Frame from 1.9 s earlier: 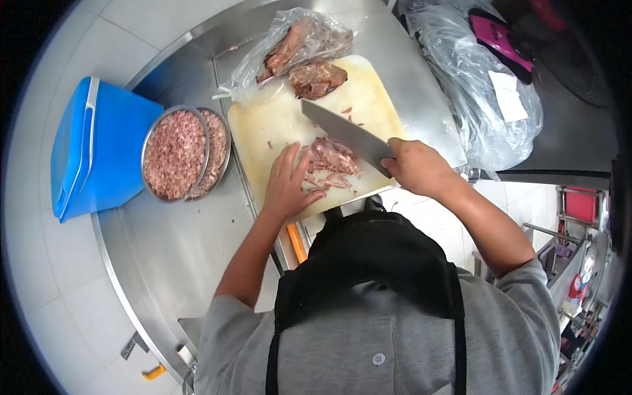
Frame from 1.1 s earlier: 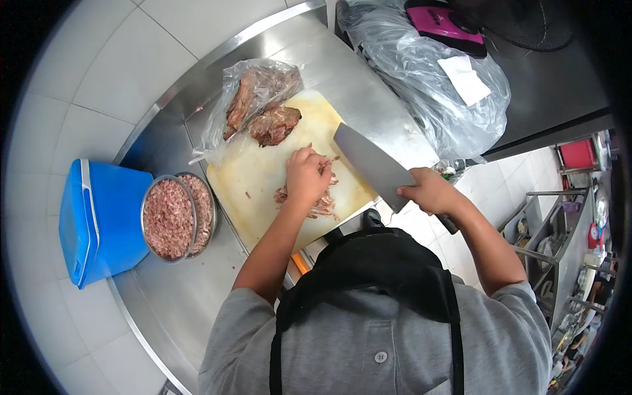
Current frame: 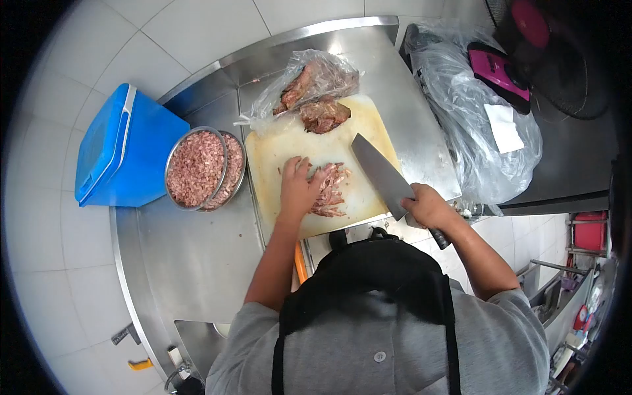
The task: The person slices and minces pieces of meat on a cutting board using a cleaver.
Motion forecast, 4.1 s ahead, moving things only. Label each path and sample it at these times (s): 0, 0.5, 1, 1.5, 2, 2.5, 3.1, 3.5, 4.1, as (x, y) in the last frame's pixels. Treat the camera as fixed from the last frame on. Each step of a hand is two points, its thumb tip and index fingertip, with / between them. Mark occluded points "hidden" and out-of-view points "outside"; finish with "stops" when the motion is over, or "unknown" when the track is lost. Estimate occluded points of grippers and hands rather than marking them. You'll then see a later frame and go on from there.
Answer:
large steel cleaver: (385, 179) (387, 177) (357, 165) (374, 171) (372, 175) (367, 177) (353, 175) (348, 173) (347, 177)
pile of cut pink meat: (327, 189) (326, 173) (327, 176) (334, 184) (338, 183) (340, 186) (342, 190) (340, 191) (332, 194)
left hand: (323, 183)/(306, 160) (340, 190)/(305, 158) (331, 177)/(303, 164) (349, 196)/(326, 172) (347, 188)/(343, 170) (347, 182)/(347, 176) (348, 186)/(347, 179) (342, 184)/(343, 179) (314, 178)/(319, 171)
right hand: (405, 202)/(411, 200) (405, 200)/(414, 196) (387, 188)/(387, 182) (397, 191)/(402, 191) (398, 199)/(403, 198) (401, 204)/(400, 199) (384, 202)/(385, 197) (381, 200)/(382, 196) (378, 202)/(378, 199)

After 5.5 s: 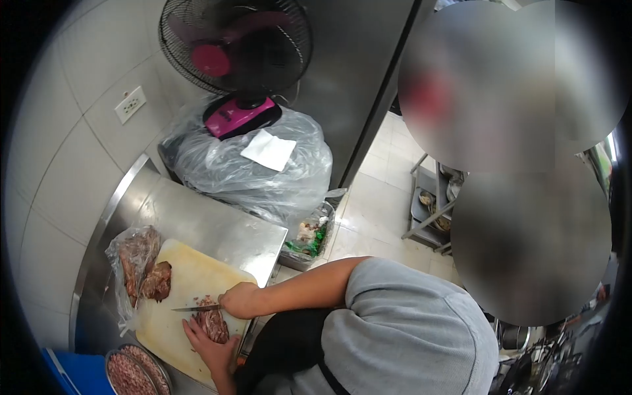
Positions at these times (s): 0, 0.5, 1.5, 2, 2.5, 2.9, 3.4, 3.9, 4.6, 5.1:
left hand: (225, 333)/(193, 320) (215, 319)/(181, 318) (199, 320)/(197, 318) (208, 321)/(196, 319) (207, 323)/(192, 318) (207, 324)/(198, 320) (206, 322)/(201, 319) (204, 323)/(201, 321) (199, 328)/(195, 326) (201, 328)/(197, 327)

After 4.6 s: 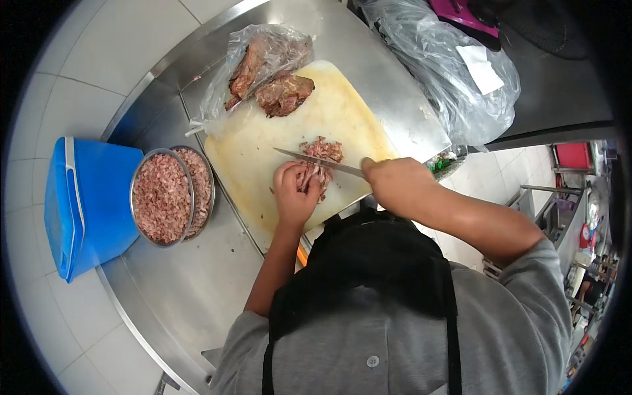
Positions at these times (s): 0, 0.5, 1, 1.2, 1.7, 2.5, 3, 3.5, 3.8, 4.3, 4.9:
large steel cleaver: (327, 164) (332, 171) (333, 174) (308, 168) (309, 167) (306, 175) (307, 174) (313, 176) (328, 157) (330, 170) (325, 169)
pile of cut pink meat: (318, 164) (318, 166) (317, 164) (317, 165) (317, 164) (315, 164) (314, 164) (317, 164) (323, 150) stops
left hand: (308, 174)/(305, 169) (309, 176)/(306, 171) (308, 178)/(304, 175) (308, 180)/(303, 176) (309, 182)/(305, 176) (305, 185)/(302, 180) (301, 186)/(300, 182) (306, 195)/(301, 182) (320, 182)/(308, 167) (323, 180)/(320, 176) (331, 185)/(324, 177)
right hand: (381, 183)/(377, 175) (386, 190)/(381, 182) (385, 194)/(380, 183) (358, 183)/(353, 175) (352, 178)/(348, 172) (351, 191)/(347, 184) (352, 186)/(350, 181) (356, 187)/(351, 177) (360, 176)/(367, 170) (376, 187)/(372, 180) (372, 181)/(369, 176)

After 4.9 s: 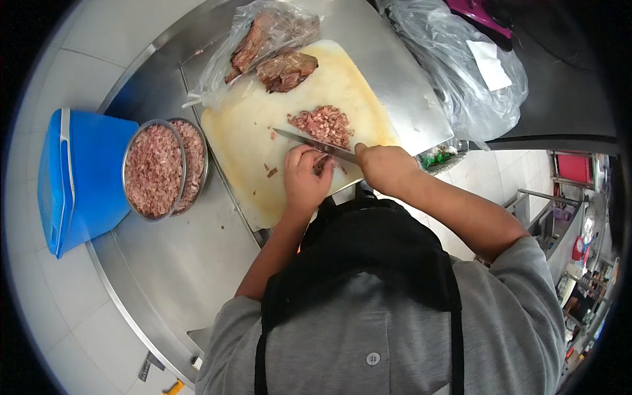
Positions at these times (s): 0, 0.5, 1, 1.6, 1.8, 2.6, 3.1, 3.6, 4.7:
large steel cleaver: (323, 147) (332, 153) (328, 160) (317, 156) (322, 162) (318, 168) (319, 166) (334, 154) (328, 161)
left hand: (327, 164)/(321, 155) (317, 165)/(313, 158) (315, 165)/(311, 159) (311, 167)/(310, 163) (312, 167)/(311, 163) (303, 171)/(303, 167) (301, 173)/(301, 167) (325, 175)/(311, 156) (320, 174)/(318, 169)
right hand: (370, 163)/(368, 158) (383, 175)/(382, 167) (372, 179)/(370, 173) (368, 173)/(363, 165) (369, 185)/(365, 177) (366, 189)/(363, 183) (365, 184)/(361, 179) (371, 173)/(372, 168) (379, 182)/(375, 173)

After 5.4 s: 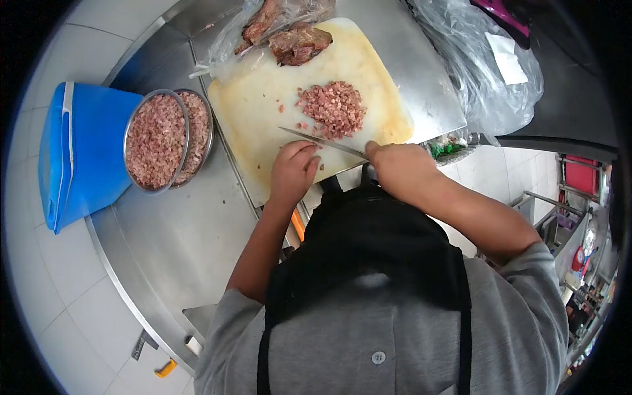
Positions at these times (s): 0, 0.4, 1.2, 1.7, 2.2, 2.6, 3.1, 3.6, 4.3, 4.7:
large steel cleaver: (331, 144) (326, 151) (323, 164) (376, 118) (412, 121) (374, 150) (333, 136) (222, 148) (402, 108) (385, 101)
pile of cut pink meat: (332, 110) (332, 110) (332, 110) (329, 104) (333, 111) (329, 105) (310, 99) (323, 100) stops
left hand: (316, 156)/(316, 150) (308, 158)/(308, 154) (251, 160)/(247, 155) (297, 153)/(291, 137) (328, 153)/(292, 129) (358, 112)/(324, 88) (290, 95)/(271, 83) (141, 128)/(134, 123) (138, 131)/(129, 126) (279, 101)/(258, 81)
right hand: (385, 164)/(381, 156) (384, 171)/(378, 163) (381, 179)/(376, 173) (426, 135)/(427, 131) (439, 145)/(443, 153) (392, 159)/(397, 158) (354, 152)/(370, 150) (253, 150)/(269, 139) (421, 136)/(426, 144) (402, 127)/(410, 135)

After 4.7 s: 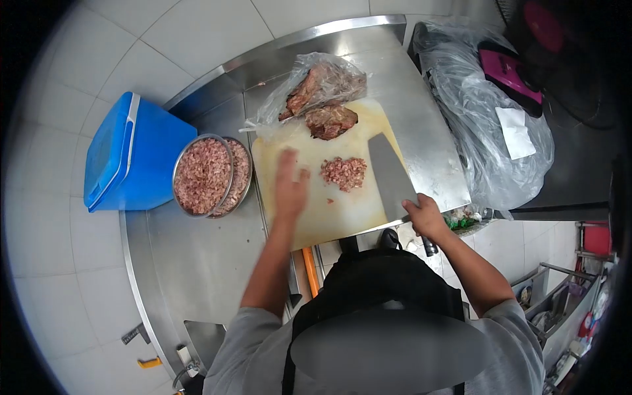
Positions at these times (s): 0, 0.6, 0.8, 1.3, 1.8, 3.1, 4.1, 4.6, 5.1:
large steel cleaver: (393, 180) (307, 202) (243, 194) (285, 158) (366, 172) (363, 175) (364, 175) (369, 178) (383, 188)
pile of cut pink meat: (344, 173) (285, 181) (210, 171) hidden hidden hidden hidden hidden hidden
left hand: (306, 170)/(292, 151) (290, 176)/(285, 164) (210, 165)/(204, 154) (203, 164)/(193, 153) (195, 158)/(186, 150) (225, 165)/(201, 153) (191, 158)/(185, 145) (335, 141)/(333, 123) (319, 141)/(312, 126)
right hand: (404, 203)/(411, 211) (316, 218)/(328, 216) (259, 210)/(270, 202) (307, 177)/(308, 158) (402, 201)/(404, 192) (406, 195)/(401, 190) (403, 194)/(401, 190) (402, 201)/(402, 196) (415, 211)/(420, 202)

